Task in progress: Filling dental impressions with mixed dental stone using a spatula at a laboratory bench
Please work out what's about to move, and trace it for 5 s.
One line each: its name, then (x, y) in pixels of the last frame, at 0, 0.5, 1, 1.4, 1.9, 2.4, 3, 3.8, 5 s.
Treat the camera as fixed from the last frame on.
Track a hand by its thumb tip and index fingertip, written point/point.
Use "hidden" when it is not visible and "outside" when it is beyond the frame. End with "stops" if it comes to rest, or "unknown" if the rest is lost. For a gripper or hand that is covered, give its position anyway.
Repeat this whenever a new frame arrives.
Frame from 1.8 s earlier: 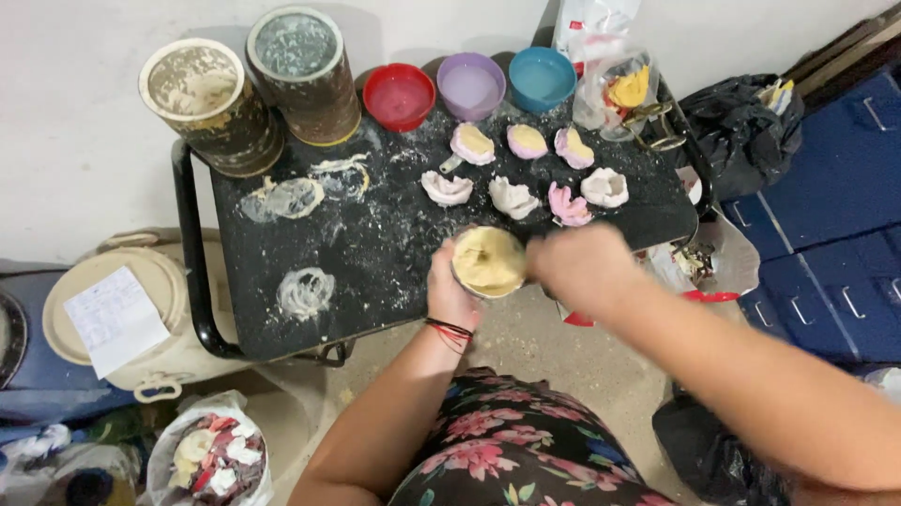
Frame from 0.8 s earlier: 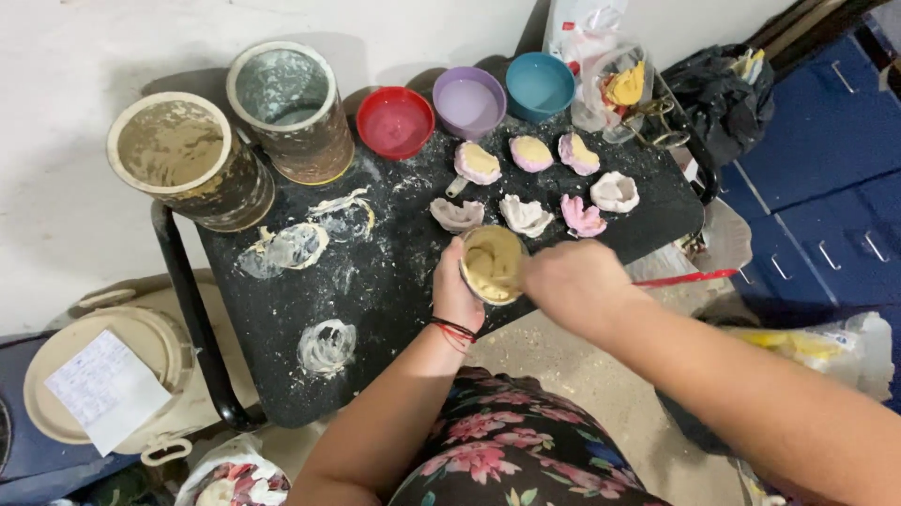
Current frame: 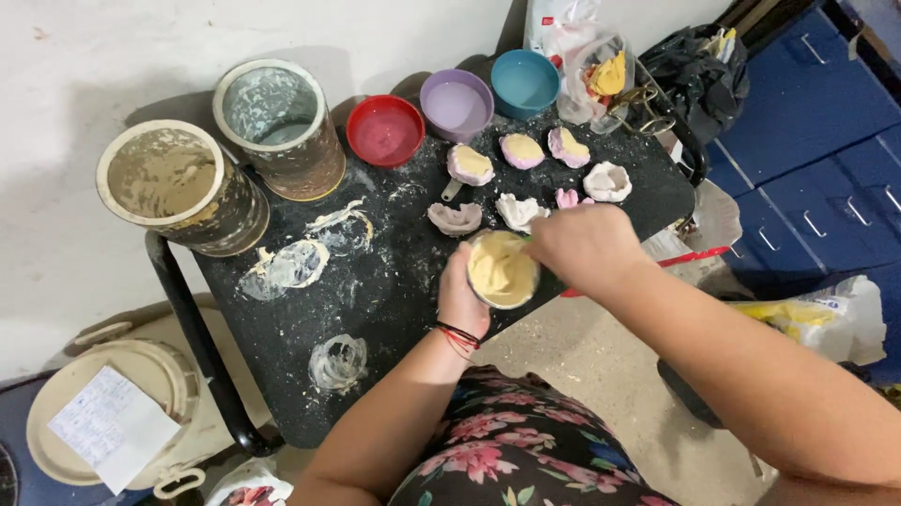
small mixing bowl of yellow dental stone: (503, 270) (489, 262) (516, 265) (518, 262) (534, 272) (573, 290) (564, 277) (541, 270) (554, 280)
green spatula: hidden hidden (554, 264) (624, 258) (623, 281) (572, 259) (586, 243) hidden hidden
left hand: (468, 242)/(484, 238) (456, 235)/(470, 230) (471, 236)/(494, 228) (477, 248)/(490, 231) (497, 256)/(504, 243) (555, 262)/(552, 257) (549, 255)/(536, 256) (513, 250)/(514, 230) (523, 263)/(526, 245)
right hand: (553, 231)/(555, 248) (525, 273)/(532, 290) (580, 273)/(563, 265) (655, 266)/(646, 253) (642, 280)/(636, 286) (583, 240)/(593, 232) (610, 218)/(628, 230) (592, 257)/(596, 278) (608, 269)/(617, 288)

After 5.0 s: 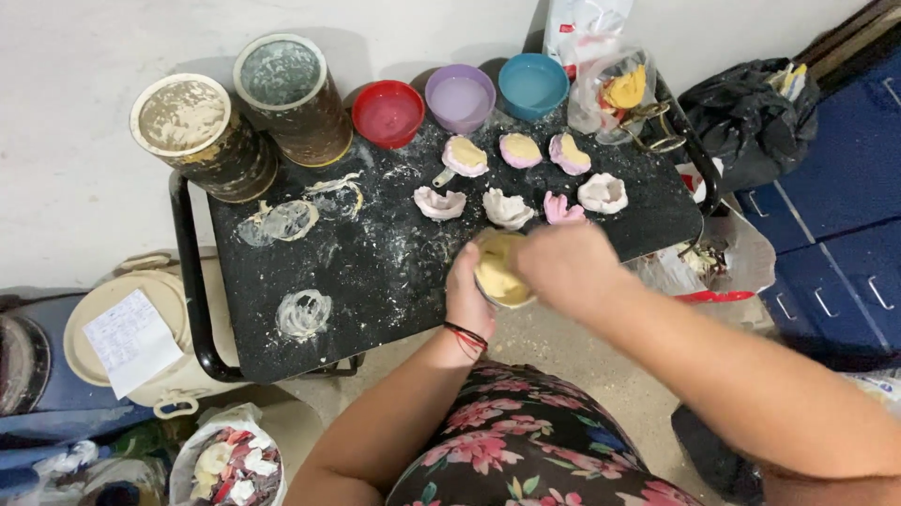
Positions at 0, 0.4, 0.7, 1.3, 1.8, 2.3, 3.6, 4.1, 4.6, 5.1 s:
small mixing bowl of yellow dental stone: (504, 270) (509, 269) (515, 266) (534, 274) (501, 270) (509, 267) (522, 263) stops
green spatula: hidden (534, 254) (556, 265) (564, 286) (569, 281) (580, 249) (577, 259) (548, 288) (577, 268) (561, 287)
pale pinkish-white dental impression: (439, 204) (439, 204) (439, 204) (439, 204) (439, 204) (439, 204) (442, 253) (464, 272) (472, 273) (500, 270)
left hand: (471, 245)/(486, 232) (471, 248)/(488, 236) (471, 241)/(494, 231) (502, 238)/(519, 232) (470, 250)/(490, 236) (490, 274)/(469, 251) (479, 275)/(416, 223) (491, 287)/(449, 254) (500, 296)/(446, 241) (530, 296)/(473, 240)
right hand: (543, 260)/(549, 280) (557, 251)/(564, 260) (578, 283)/(578, 275) (577, 293)/(573, 300) (582, 289)/(574, 304) (580, 258)/(566, 276) (603, 263)/(611, 253) (557, 293)/(549, 283) (612, 267)/(598, 261) (570, 309)/(576, 295)

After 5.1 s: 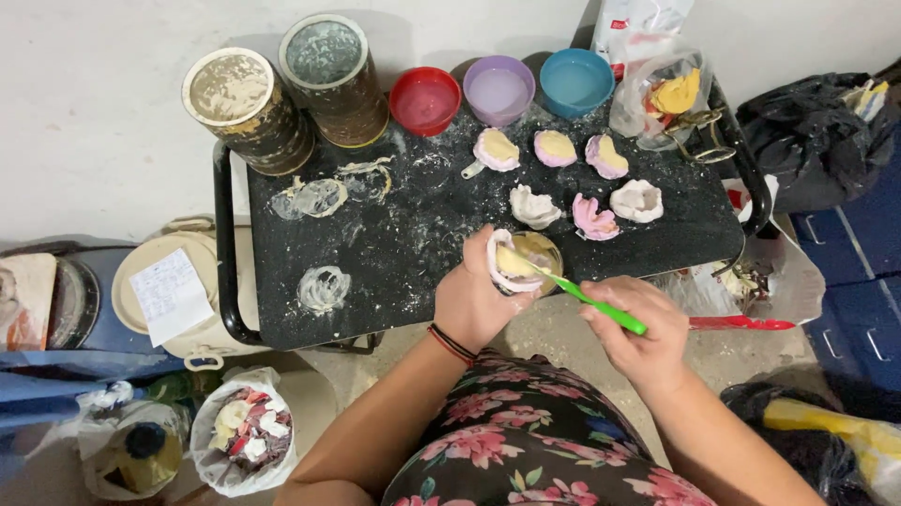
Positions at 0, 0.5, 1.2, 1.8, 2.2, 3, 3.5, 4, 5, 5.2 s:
green spatula: (570, 288) (594, 302) (602, 294) (593, 298) (582, 279) (599, 280) (630, 267) (554, 261) stops
pale pinkish-white dental impression: (511, 264) (523, 267) (524, 268) (519, 269) (523, 270) (522, 268) (500, 260) (504, 281) stops
left hand: (538, 294)/(488, 231) (543, 297)/(496, 228) (544, 301)/(495, 229) (542, 302)/(494, 229) (543, 305)/(498, 233) (538, 300)/(498, 228) (521, 286)/(475, 224) (519, 306)/(478, 252) stops
right hand: (577, 312)/(584, 298) (606, 317)/(609, 305) (612, 316)/(620, 303) (602, 305)/(607, 297) (588, 284)/(591, 280) (609, 287)/(614, 279) (638, 276)/(642, 264) (557, 253)/(559, 250) stops

